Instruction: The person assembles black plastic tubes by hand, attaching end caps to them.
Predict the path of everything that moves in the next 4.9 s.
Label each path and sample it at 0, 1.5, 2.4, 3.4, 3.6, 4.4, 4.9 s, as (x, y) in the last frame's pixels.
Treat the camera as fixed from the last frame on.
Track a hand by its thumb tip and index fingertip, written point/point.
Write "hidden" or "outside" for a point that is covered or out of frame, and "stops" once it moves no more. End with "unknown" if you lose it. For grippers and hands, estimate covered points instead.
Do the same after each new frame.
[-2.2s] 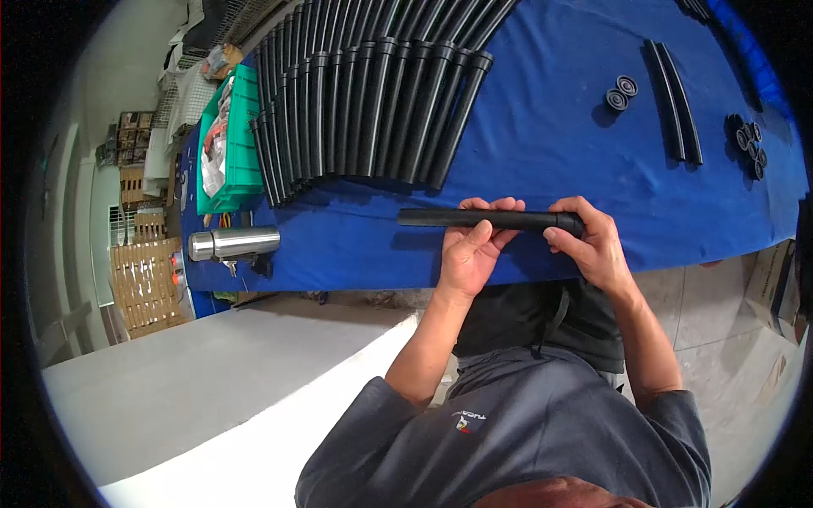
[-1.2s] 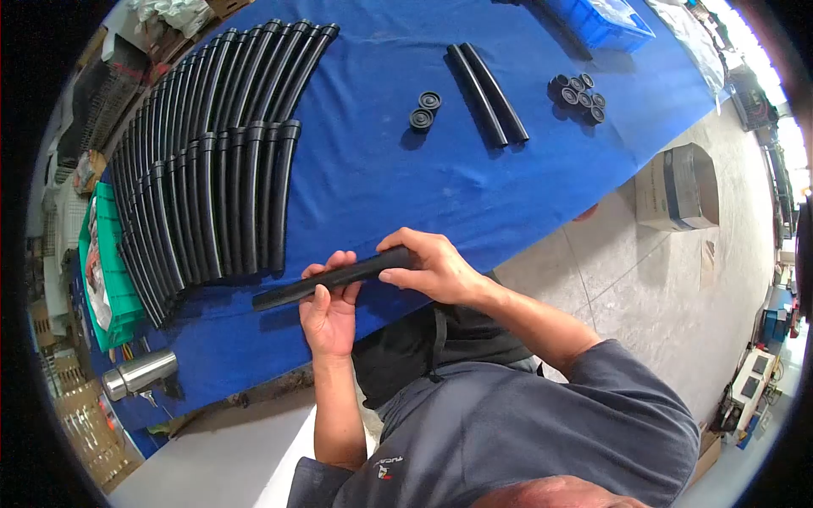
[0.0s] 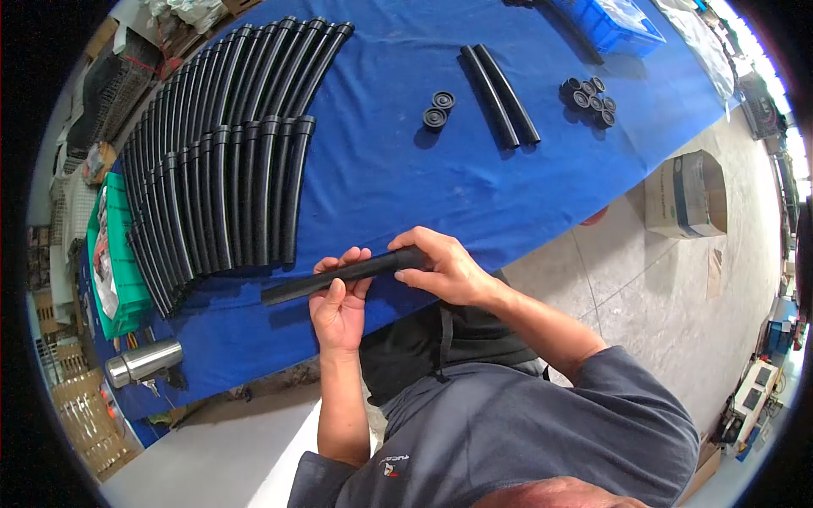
black plastic tube with end cap: (346, 274) (346, 273) (343, 273) (363, 291) (364, 290) (185, 208) (183, 208)
left hand: (336, 282)/(334, 257) (334, 282)/(332, 260) (331, 283)/(335, 261) (366, 318)/(351, 285) (369, 304)/(369, 278) (188, 196)/(174, 176) (191, 191)/(170, 176)
right hand: (394, 279)/(395, 247) (396, 275)/(399, 252) (398, 275)/(401, 253) (406, 270)/(406, 260) (412, 269)/(411, 261) (407, 252)/(397, 232) (406, 251)/(397, 239)

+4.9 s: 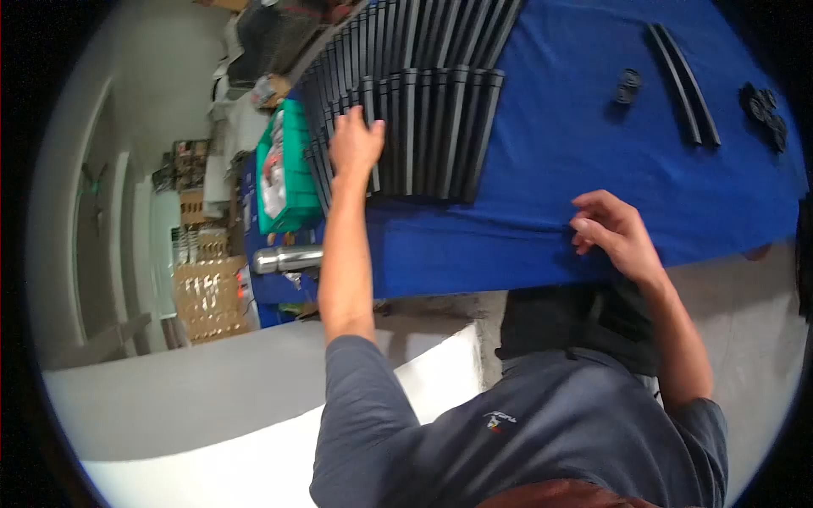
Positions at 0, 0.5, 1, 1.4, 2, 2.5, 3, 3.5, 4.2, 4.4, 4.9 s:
black plastic tube: (677, 83) (677, 83) (677, 83) (677, 83) (677, 83) (670, 81) (523, 231) (529, 231) (546, 237) (557, 235) (490, 234)
round black end cap: (624, 95) (624, 95) (589, 104) (540, 164) (540, 163) (547, 168) stops
left hand: (377, 122)/(355, 107) (601, 114)/(579, 96) (598, 110)/(579, 75) (550, 167)/(541, 143) (552, 172)/(539, 146) (562, 181)/(539, 144) (516, 267)/(500, 257) (514, 241)/(512, 217) (518, 250)/(529, 222) (532, 253)/(538, 223) (517, 248)/(501, 219)
right hand: (578, 221)/(573, 207) (578, 226)/(572, 214) (580, 226)/(574, 214) (588, 219)/(591, 210) (679, 129)/(693, 119) (673, 122)/(689, 126) (584, 255)/(572, 227) (585, 224)/(572, 193) (577, 251)/(572, 205) (579, 251)/(578, 217) (571, 276)/(574, 212)

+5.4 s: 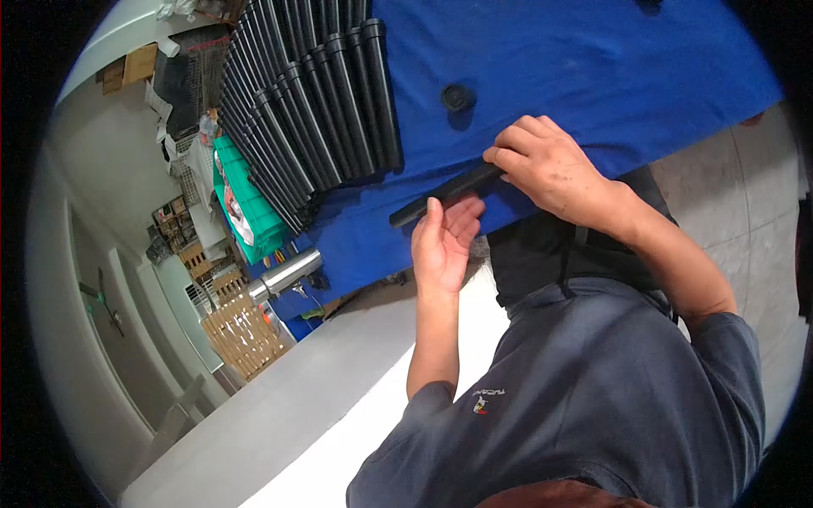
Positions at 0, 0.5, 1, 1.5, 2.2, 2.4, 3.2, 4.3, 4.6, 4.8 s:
black plastic tube: (455, 188) (474, 178) (466, 204) (465, 191) (443, 189) (404, 184) (400, 182) (414, 163) (415, 162) (430, 153)
round black end cap: (455, 98) (455, 98) (455, 98) (455, 98) (455, 98) (455, 98) (484, 130) (488, 130) (486, 128) (507, 121)
left hand: (436, 202)/(456, 198) (473, 189)/(467, 165) (476, 222)/(460, 186) (472, 200)/(469, 168) (454, 187)/(462, 158) (422, 170)/(418, 146) (417, 162)/(415, 133) (451, 147)/(445, 133) (450, 145)/(449, 125) (411, 168)/(412, 133)
right hand: (506, 176)/(494, 160) (508, 188)/(495, 146) (512, 196)/(502, 153) (510, 197)/(490, 155) (486, 182)/(476, 153) (458, 125)/(425, 86) (484, 153)/(472, 118) (487, 152)/(471, 119) (483, 149)/(469, 116) (498, 147)/(493, 114)

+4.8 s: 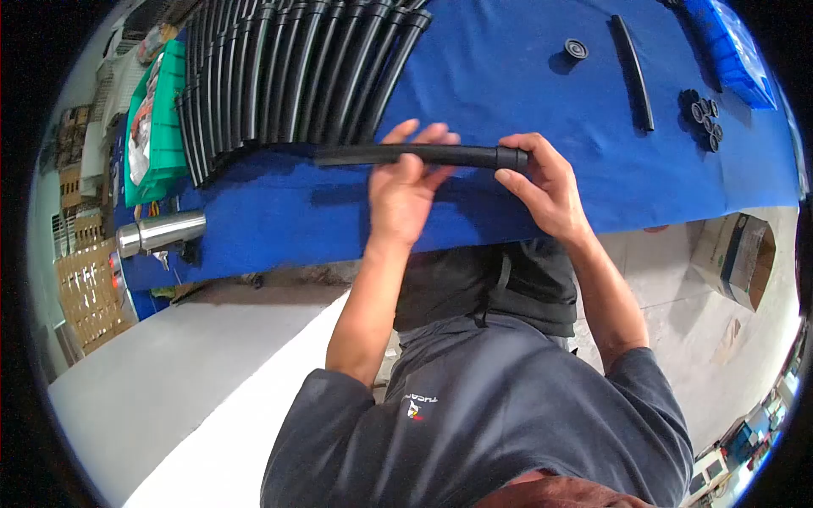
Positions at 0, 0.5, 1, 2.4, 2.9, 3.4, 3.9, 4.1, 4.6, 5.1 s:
black plastic tube: (410, 154) (423, 161) (423, 165) (430, 167) (421, 165) stops
round black end cap: (512, 159) (523, 170) (521, 173) (519, 179) (516, 177) (521, 175) stops
left hand: (413, 156)/(419, 127) (418, 163)/(418, 143) (420, 167)/(418, 147) (429, 174)/(424, 150) stops
right hand: (496, 175)/(501, 148) (497, 182)/(503, 154) (495, 188)/(500, 164) (498, 188)/(501, 168) (492, 191)/(499, 163) (498, 189)/(506, 162) stops

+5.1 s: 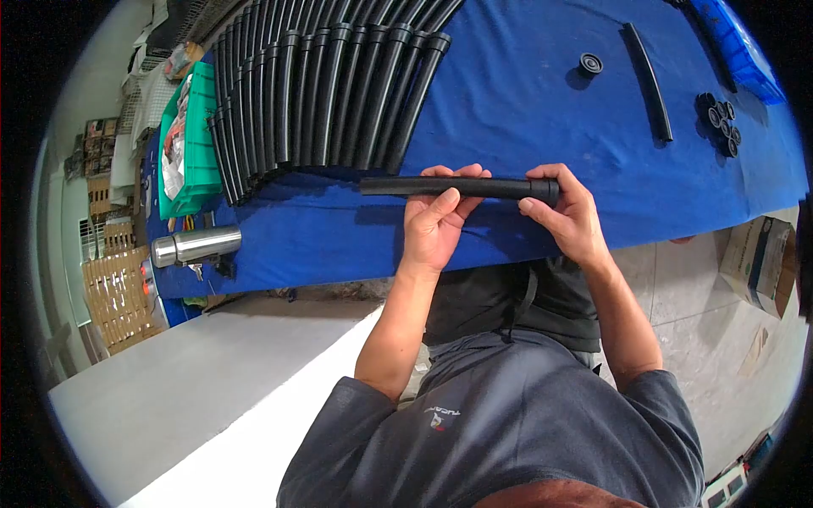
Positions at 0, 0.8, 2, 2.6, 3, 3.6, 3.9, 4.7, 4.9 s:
black plastic tube: (450, 187) (452, 188) (451, 187) (479, 244) (482, 240) (314, 87) (295, 90) (299, 96) (299, 96)
round black end cap: (544, 192) (548, 195) (547, 193) (557, 197) (554, 202) (331, 23) (308, 24) stops
left hand: (454, 191)/(451, 170) (457, 193)/(450, 172) (452, 190)/(451, 171) (416, 255)/(429, 234) (489, 265)/(500, 216) (320, 102)/(300, 78) (305, 81)/(286, 65) (305, 83)/(280, 72) (369, 62)/(350, 48)
right hand: (522, 202)/(529, 180) (523, 201)/(530, 181) (523, 203)/(529, 178) (536, 202)/(539, 188) (533, 209)/(539, 200) (537, 196)/(534, 158) (538, 194)/(532, 162) (535, 194)/(527, 176) (534, 196)/(526, 177)

